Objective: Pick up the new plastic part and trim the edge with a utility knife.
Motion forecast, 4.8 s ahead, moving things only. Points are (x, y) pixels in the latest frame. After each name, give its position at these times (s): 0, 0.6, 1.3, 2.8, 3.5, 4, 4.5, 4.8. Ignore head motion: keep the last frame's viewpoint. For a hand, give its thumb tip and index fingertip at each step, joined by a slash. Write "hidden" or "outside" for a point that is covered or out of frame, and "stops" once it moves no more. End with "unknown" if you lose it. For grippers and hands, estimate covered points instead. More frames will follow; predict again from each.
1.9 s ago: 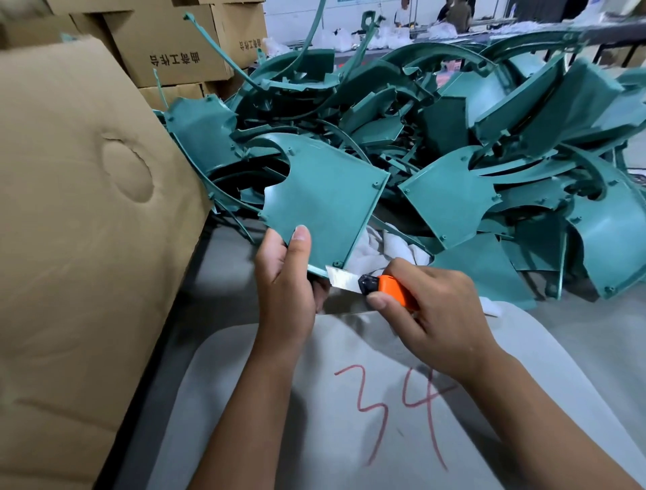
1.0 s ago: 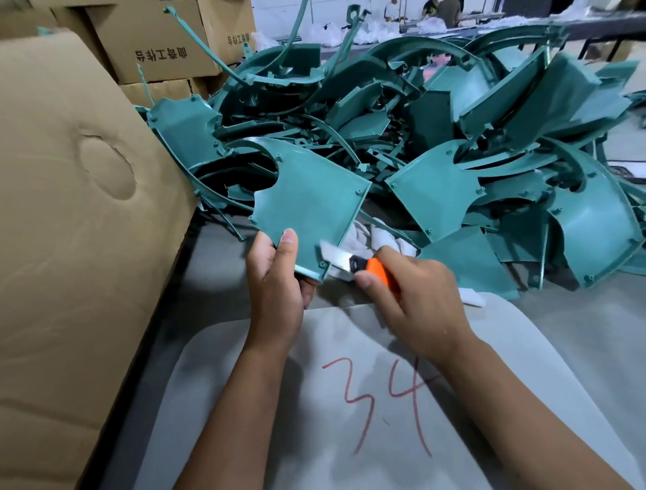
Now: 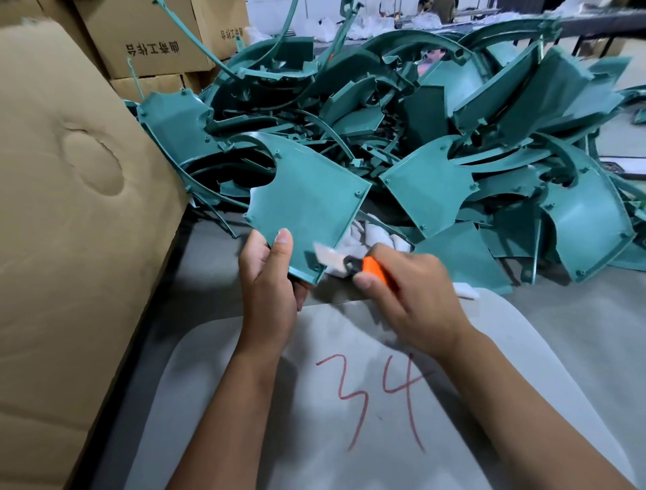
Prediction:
teal plastic part: (305, 204) (307, 205) (344, 238) (311, 206) (316, 209) (312, 211) (328, 216) (332, 219)
orange utility knife: (370, 269) (407, 236) (455, 227) (368, 265) (374, 260) (419, 231) (402, 240) (406, 240)
left hand: (286, 228)/(296, 216) (285, 230)/(297, 224) (314, 259)/(327, 235) (298, 235)/(298, 232) (306, 237)/(306, 231) (297, 241)/(298, 230) (315, 246)/(315, 235) (320, 249)/(321, 237)
right hand: (358, 266)/(383, 278) (394, 232)/(411, 256) (423, 212)/(413, 231) (337, 271)/(380, 272) (354, 261)/(383, 266) (401, 224)/(431, 252) (392, 234)/(406, 249) (394, 233)/(411, 245)

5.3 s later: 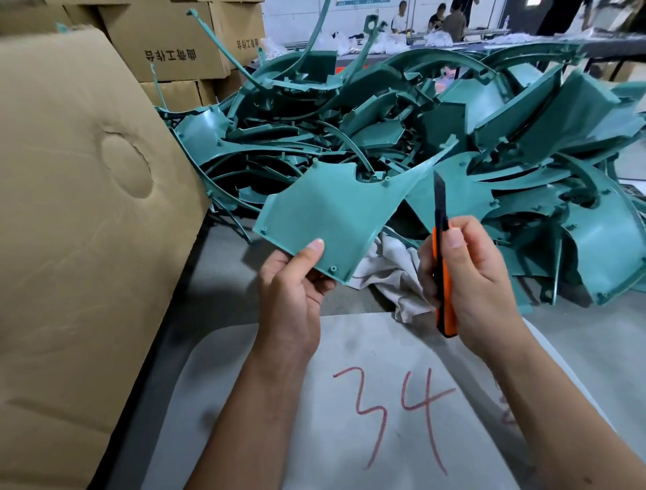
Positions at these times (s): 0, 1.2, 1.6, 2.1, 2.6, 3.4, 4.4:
teal plastic part: (331, 214) (348, 221) (355, 219) (351, 219) stops
orange utility knife: (442, 258) (430, 264) (453, 259) (449, 249) (479, 237) (422, 245) (430, 242)
left hand: (320, 243)/(319, 219) (332, 248)/(336, 222) (339, 248)/(344, 224) (338, 249)/(336, 229) (336, 252)/(334, 238) (336, 249)/(339, 232) (341, 253)/(340, 240)
right hand: (444, 223)/(435, 246) (440, 233)/(428, 275) (448, 235)/(443, 277) (435, 240)/(435, 251) (465, 225)/(461, 243) (414, 246)/(413, 236) (420, 242)/(424, 231)

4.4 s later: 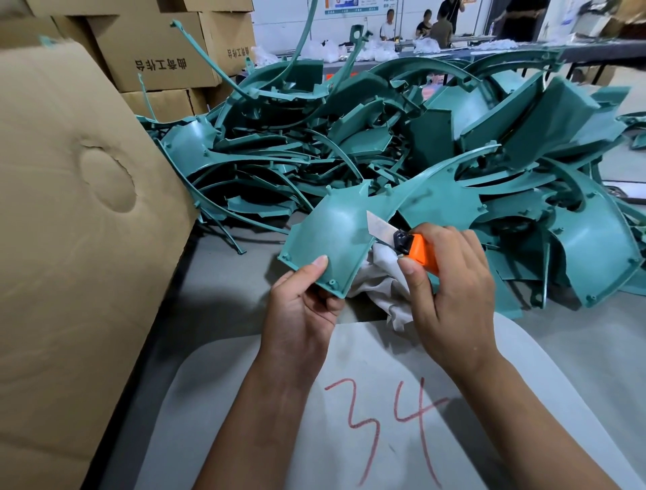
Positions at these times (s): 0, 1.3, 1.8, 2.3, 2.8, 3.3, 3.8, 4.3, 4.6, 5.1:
teal plastic part: (338, 230) (305, 221) (333, 229) (326, 227) (333, 231) (340, 239) (339, 233) (350, 239) (349, 241) (328, 228)
orange utility knife: (419, 251) (492, 230) (418, 251) (485, 229) (413, 250) (420, 248) (434, 248) (451, 240) (427, 248) (504, 234)
left hand: (329, 264)/(329, 250) (297, 255)/(297, 243) (325, 259)/(324, 236) (316, 261)/(312, 243) (325, 262)/(323, 244) (333, 268)/(332, 252) (330, 266)/(328, 250) (336, 270)/(335, 254) (337, 269)/(336, 251) (314, 263)/(311, 241)
right hand: (408, 251)/(413, 240) (483, 229)/(483, 228) (405, 252)/(408, 241) (470, 225)/(470, 227) (400, 251)/(406, 238) (410, 249)/(416, 239) (422, 247)/(423, 238) (444, 237)/(447, 230) (418, 246)/(420, 235) (491, 224)/(493, 235)

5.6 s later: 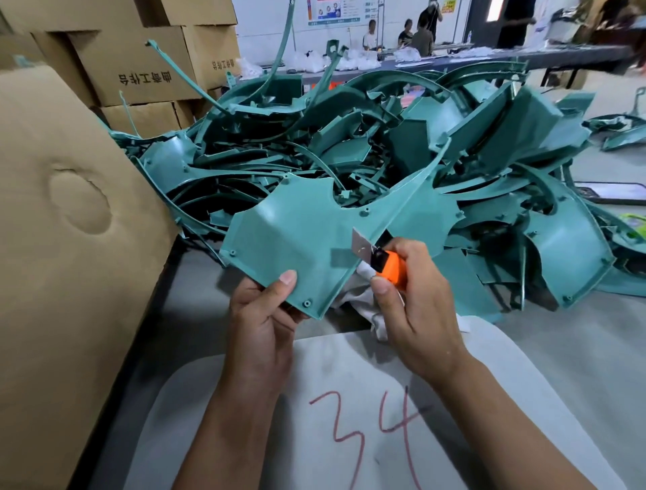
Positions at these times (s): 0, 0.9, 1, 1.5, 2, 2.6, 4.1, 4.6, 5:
teal plastic part: (303, 240) (320, 249) (320, 248) (324, 250) (322, 248) (319, 255) (308, 254) (302, 255) (302, 245)
orange utility knife: (392, 268) (475, 237) (487, 235) (410, 269) (409, 272) (422, 266) (420, 252) (490, 233) (484, 233)
left hand: (300, 274)/(294, 246) (293, 283)/(300, 249) (292, 281)/(300, 249) (305, 283)/(307, 253) (300, 281)/(306, 251) (301, 281)/(310, 255) (293, 282)/(294, 267) (281, 287)/(284, 281) (280, 275)/(273, 260)
right hand: (377, 269)/(381, 252) (459, 234)/(455, 243) (469, 234)/(464, 245) (403, 263)/(399, 265) (399, 267)/(397, 267) (420, 258)/(411, 266) (416, 244)/(415, 265) (489, 224)/(477, 251) (477, 227)/(471, 235)

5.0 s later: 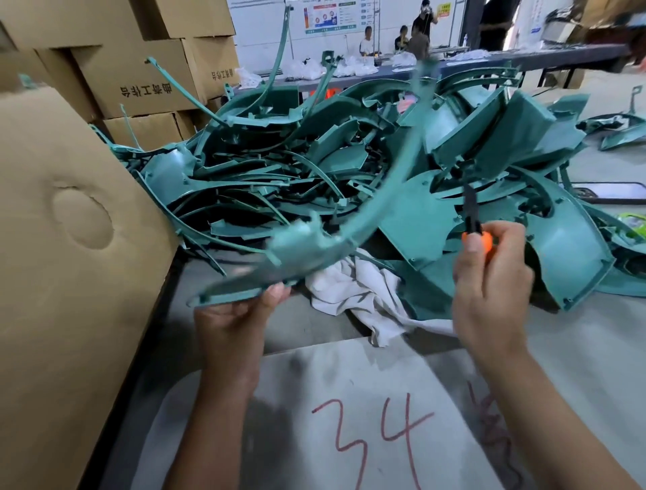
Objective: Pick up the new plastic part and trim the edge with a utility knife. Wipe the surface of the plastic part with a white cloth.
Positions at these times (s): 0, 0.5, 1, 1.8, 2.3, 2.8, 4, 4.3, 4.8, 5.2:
teal plastic part: (301, 255) (284, 299) (263, 304) (220, 252) (254, 239) (316, 249) (258, 252) (360, 252) (270, 240) (315, 245)
orange utility knife: (478, 239) (396, 278) (428, 267) (334, 402) stops
white cloth: (363, 295) (363, 295) (363, 295) (343, 288) (347, 299) (354, 310) (423, 274) (390, 337) (340, 294) (364, 305)
left hand: (280, 284)/(272, 270) (252, 287)/(252, 272) (217, 298)/(217, 282) (224, 271)/(217, 269) (286, 283)/(258, 256) (338, 295)/(325, 263) (287, 277)/(267, 265) (361, 296)/(339, 268) (300, 277)/(285, 261) (337, 286)/(327, 264)
right hand: (473, 233)/(468, 241) (385, 274)/(387, 273) (419, 258)/(429, 265) (365, 309)/(365, 290) (396, 293)/(381, 286) (342, 289)/(343, 285) (433, 253)/(421, 246) (396, 280)/(380, 276) (363, 270)/(351, 246) (357, 280)/(360, 312)

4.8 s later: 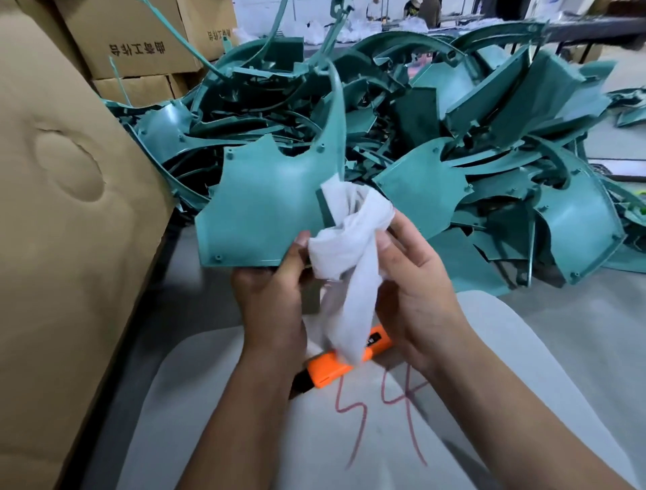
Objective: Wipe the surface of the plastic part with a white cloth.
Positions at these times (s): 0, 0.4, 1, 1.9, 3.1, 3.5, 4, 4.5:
teal plastic part: (273, 200) (321, 206) (346, 248) (331, 255) (262, 211) (335, 206) (262, 228) (347, 224)
white cloth: (349, 253) (374, 264) (466, 234) (502, 231) (436, 231) (366, 263) (402, 269) (391, 259)
left hand: (303, 240)/(289, 223) (343, 250)/(333, 227) (348, 294)/(349, 254) (323, 306)/(326, 257) (244, 227)/(264, 234) (314, 239)/(329, 238) (245, 232)/(258, 253) (317, 244)/(336, 259)
right hand: (372, 232)/(358, 209) (364, 244)/(366, 277) (452, 210)/(444, 216) (485, 227)/(483, 219) (438, 218)/(424, 223) (339, 280)/(327, 274) (384, 278)/(375, 267) (360, 262)/(383, 271)

